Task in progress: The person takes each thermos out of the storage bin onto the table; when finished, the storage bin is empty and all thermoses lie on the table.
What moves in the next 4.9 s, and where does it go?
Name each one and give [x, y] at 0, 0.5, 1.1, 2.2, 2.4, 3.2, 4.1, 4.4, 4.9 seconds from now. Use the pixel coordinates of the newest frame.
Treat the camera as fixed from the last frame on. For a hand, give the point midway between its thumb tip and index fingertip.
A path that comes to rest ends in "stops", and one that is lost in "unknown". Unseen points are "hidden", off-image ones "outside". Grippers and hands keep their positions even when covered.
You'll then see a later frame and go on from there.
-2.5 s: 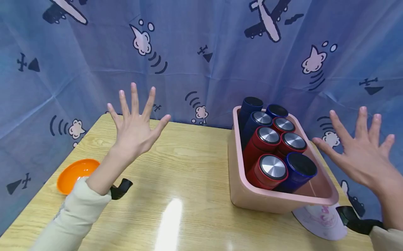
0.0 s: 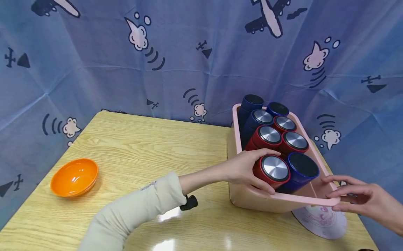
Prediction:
red thermos with silver lid: [268, 175] [268, 175] [266, 172] [272, 148] [272, 142] [225, 135] [188, 154] [187, 157] [193, 150]
left hand: [283, 172] [279, 176] [280, 170] [292, 135] [292, 126] [241, 114] [201, 142] [199, 147] [204, 138]

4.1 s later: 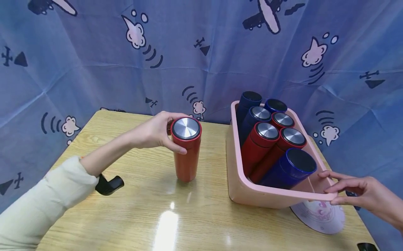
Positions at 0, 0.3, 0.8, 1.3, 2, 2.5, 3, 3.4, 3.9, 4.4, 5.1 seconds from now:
red thermos with silver lid: [186, 151] [186, 154] [192, 147] [200, 135] [202, 127] [204, 127] [205, 127] [206, 123] stops
left hand: [199, 139] [197, 144] [203, 136] [209, 123] [212, 115] [212, 113] [209, 115] [209, 110] [210, 108] [196, 102] [190, 114]

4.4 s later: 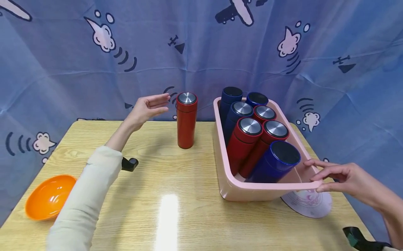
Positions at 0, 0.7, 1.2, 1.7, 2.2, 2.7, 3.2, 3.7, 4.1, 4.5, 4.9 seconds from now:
glossy blue thermos with black lid: [275, 164] [275, 164] [275, 164] [275, 164] [275, 164] [278, 164] [280, 166] [277, 158] [271, 145] [270, 140] [272, 136]
left hand: [176, 102] [169, 116] [185, 131] [204, 148] [253, 160] [282, 157] [289, 166] [286, 154] [281, 133] [280, 126] [283, 117]

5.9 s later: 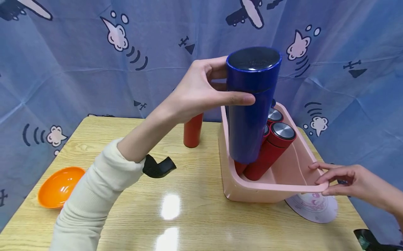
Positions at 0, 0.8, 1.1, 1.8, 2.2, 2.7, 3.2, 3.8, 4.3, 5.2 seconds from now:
glossy blue thermos with black lid: [250, 108] [204, 117] [193, 128] [166, 146] [159, 141] [160, 127] [163, 122] stops
left hand: [260, 83] [215, 100] [204, 114] [174, 137] [165, 130] [166, 117] [169, 111] [166, 107] [164, 105] [162, 104]

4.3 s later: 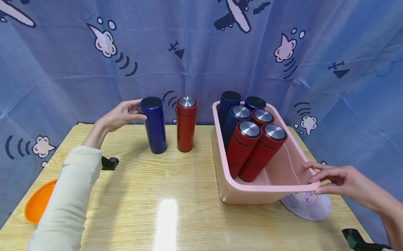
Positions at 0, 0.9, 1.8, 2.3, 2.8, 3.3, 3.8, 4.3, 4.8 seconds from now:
left hand: [155, 110] [154, 109] [150, 106] [138, 112] [140, 124] [161, 134] [195, 133] [223, 117] [228, 109]

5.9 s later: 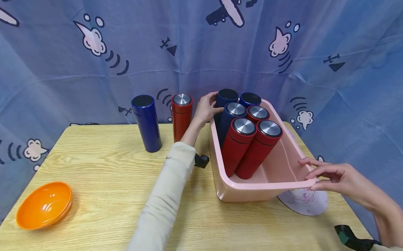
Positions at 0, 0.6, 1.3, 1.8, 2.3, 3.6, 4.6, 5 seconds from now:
matte navy thermos with black lid: [224, 104] [223, 105] [225, 102] [223, 98] [224, 92] [220, 59] [199, 84] [192, 95]
left hand: [229, 100] [230, 101] [231, 98] [230, 90] [231, 79] [224, 38] [206, 54] [199, 68]

